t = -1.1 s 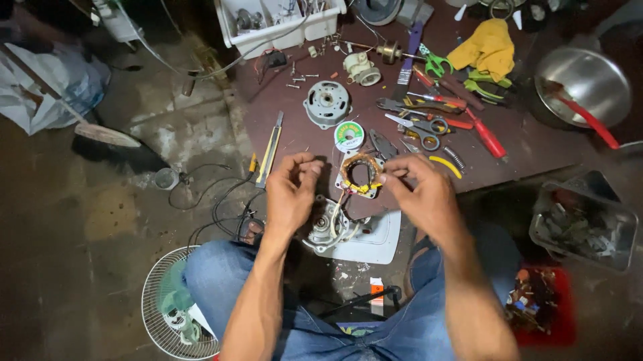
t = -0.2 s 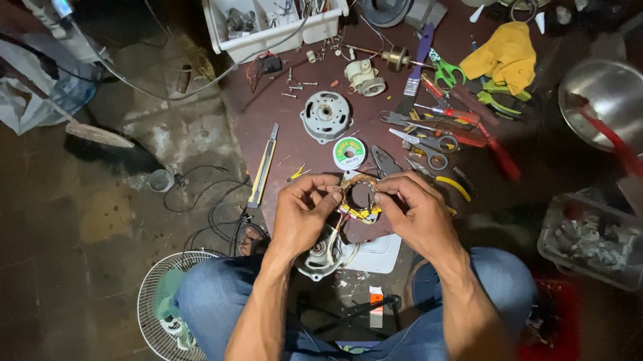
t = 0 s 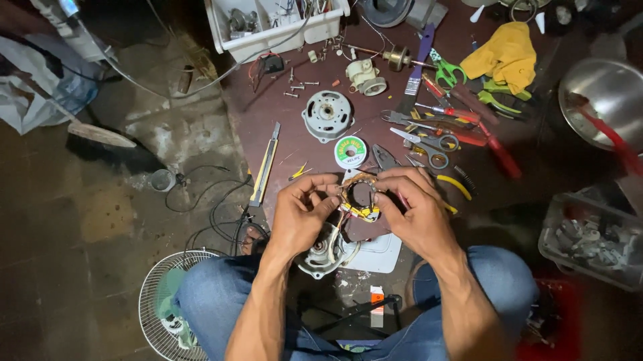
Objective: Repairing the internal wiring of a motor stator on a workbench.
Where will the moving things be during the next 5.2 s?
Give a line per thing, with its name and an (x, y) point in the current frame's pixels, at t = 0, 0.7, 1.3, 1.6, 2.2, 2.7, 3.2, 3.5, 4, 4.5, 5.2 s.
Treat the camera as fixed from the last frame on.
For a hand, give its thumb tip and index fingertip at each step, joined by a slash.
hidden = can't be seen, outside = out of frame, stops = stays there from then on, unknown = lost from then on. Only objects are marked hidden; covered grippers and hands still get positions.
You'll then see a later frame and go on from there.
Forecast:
left hand: (339, 201)/(336, 179) (342, 196)/(340, 189) (334, 202)/(339, 191) (333, 206)/(340, 196) (331, 214)/(339, 199) (351, 236)/(343, 196) (356, 232)/(350, 207) (359, 233)/(351, 207) (339, 205)/(352, 199) (342, 200)/(349, 192) (331, 195)/(338, 193)
right hand: (378, 194)/(376, 187) (367, 226)/(363, 206) (357, 218)/(355, 212) (357, 219)/(356, 211) (370, 224)/(369, 206) (371, 222)/(371, 205) (363, 230)/(368, 198) (361, 229)/(365, 210) (366, 221)/(370, 219) (362, 219)/(363, 217) (359, 220)/(362, 223)

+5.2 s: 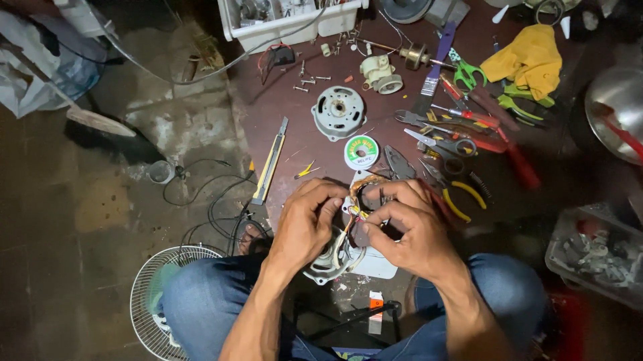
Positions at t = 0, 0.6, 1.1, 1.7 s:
left hand: (341, 198)/(349, 196) (357, 206)/(366, 203) (350, 202)/(355, 204) (340, 202)/(356, 194)
right hand: (369, 226)/(373, 229) (360, 206)/(366, 207) (365, 198)/(373, 201) (392, 196)/(403, 172)

